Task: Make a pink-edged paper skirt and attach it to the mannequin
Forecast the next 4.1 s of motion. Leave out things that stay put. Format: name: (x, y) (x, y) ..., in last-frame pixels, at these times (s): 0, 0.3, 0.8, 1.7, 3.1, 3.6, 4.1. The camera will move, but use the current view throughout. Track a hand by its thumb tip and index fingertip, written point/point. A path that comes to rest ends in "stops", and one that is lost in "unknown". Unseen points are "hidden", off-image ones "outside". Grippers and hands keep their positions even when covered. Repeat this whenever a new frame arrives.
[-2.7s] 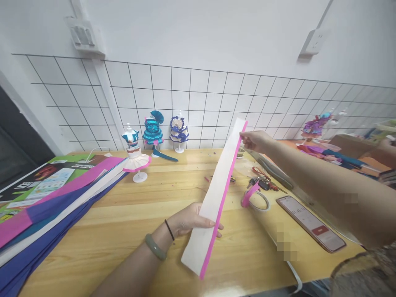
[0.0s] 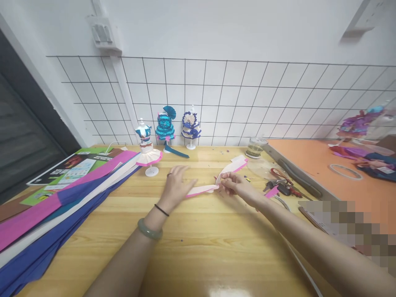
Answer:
white paper strip with pink edge: (217, 186) (212, 185) (210, 198) (208, 198) (204, 173) (213, 172) (225, 184)
left hand: (197, 182)/(193, 169) (210, 196)/(212, 196) (205, 201)/(206, 205) (203, 202)/(204, 207) (181, 169)/(184, 168) (184, 172)/(187, 170) (188, 178)/(192, 176)
right hand: (220, 182)/(222, 180) (213, 188)/(214, 186) (221, 196)/(220, 198) (231, 192)/(233, 203) (217, 199)/(213, 191) unknown

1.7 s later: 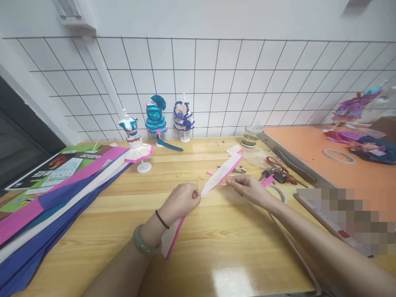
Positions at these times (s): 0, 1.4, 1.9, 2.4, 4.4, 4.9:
white paper strip with pink edge: (203, 192) (198, 167) (207, 166) (220, 177) (245, 198) (232, 181)
left hand: (198, 197)/(199, 201) (173, 164)/(176, 162) (176, 167)/(179, 165) (180, 173)/(186, 171) (184, 188)/(180, 187) (158, 177)/(158, 168)
right hand: (226, 184)/(229, 195) (212, 193)/(208, 185) unknown

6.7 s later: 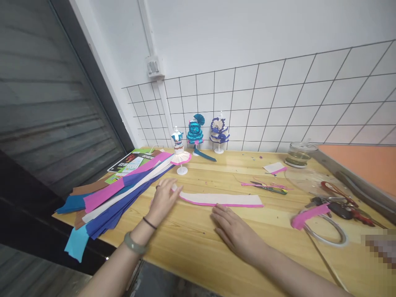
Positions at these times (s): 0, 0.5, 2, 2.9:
small mannequin with pink-edged white skirt: (179, 151) (179, 151) (183, 147) (222, 164)
left hand: (181, 188)/(181, 182) (168, 180)/(168, 178) (188, 146)/(182, 140) (226, 166)/(221, 153)
right hand: (219, 229)/(212, 215) (224, 223)/(220, 212) (220, 251)/(212, 245) (218, 251)/(215, 246)

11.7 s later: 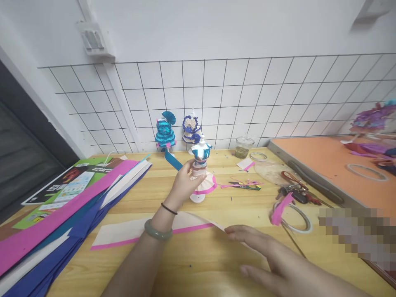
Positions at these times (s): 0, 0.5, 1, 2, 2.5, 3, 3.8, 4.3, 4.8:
white double-sided tape roll: (294, 218) (294, 218) (294, 218) (294, 218) (294, 218) (295, 218) (282, 220) (272, 222) (281, 218)
pink paper scrap: (282, 209) (282, 209) (282, 209) (282, 209) (282, 209) (280, 205) (256, 220) (248, 209) (245, 204)
left hand: (206, 174)/(202, 161) (205, 173)/(199, 158) (206, 176)/(200, 158) (180, 152)/(176, 145) (254, 213)/(256, 219) (256, 224)/(257, 229) (259, 228)/(258, 230) (257, 219)/(252, 220) (252, 214)/(249, 215)
right hand: (243, 267)/(227, 234) (225, 205)/(219, 194) (227, 195)/(224, 190) (256, 225)/(246, 219) (304, 231)/(301, 237) (285, 193)/(277, 194) (259, 219)/(248, 215) (283, 238)/(273, 237) (297, 240)/(282, 235)

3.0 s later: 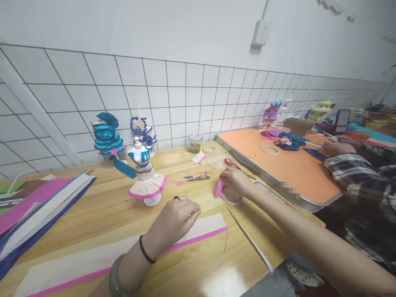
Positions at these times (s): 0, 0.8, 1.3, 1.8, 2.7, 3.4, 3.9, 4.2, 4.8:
white double-sided tape roll: (231, 195) (222, 200) (215, 204) (221, 199) (223, 202) (232, 195) (224, 195) (225, 194) (231, 191)
pink paper scrap: (219, 188) (196, 209) (190, 200) (188, 196) (183, 193) (184, 190) (182, 195) stops
left hand: (198, 211)/(200, 216) (204, 213)/(204, 215) (201, 206)/(199, 208) (197, 203)/(197, 205) (192, 200)/(193, 202) (192, 198)/(188, 197) (214, 218)/(216, 226) (211, 218)/(212, 224) (211, 215)/(210, 221)
right hand: (224, 177)/(220, 179) (202, 206)/(194, 205) (222, 215)/(217, 217) (232, 213)/(223, 212) (232, 218)/(224, 218) (242, 211)/(232, 209) (236, 212)/(223, 208) (234, 210)/(222, 207) (235, 204)/(227, 201)

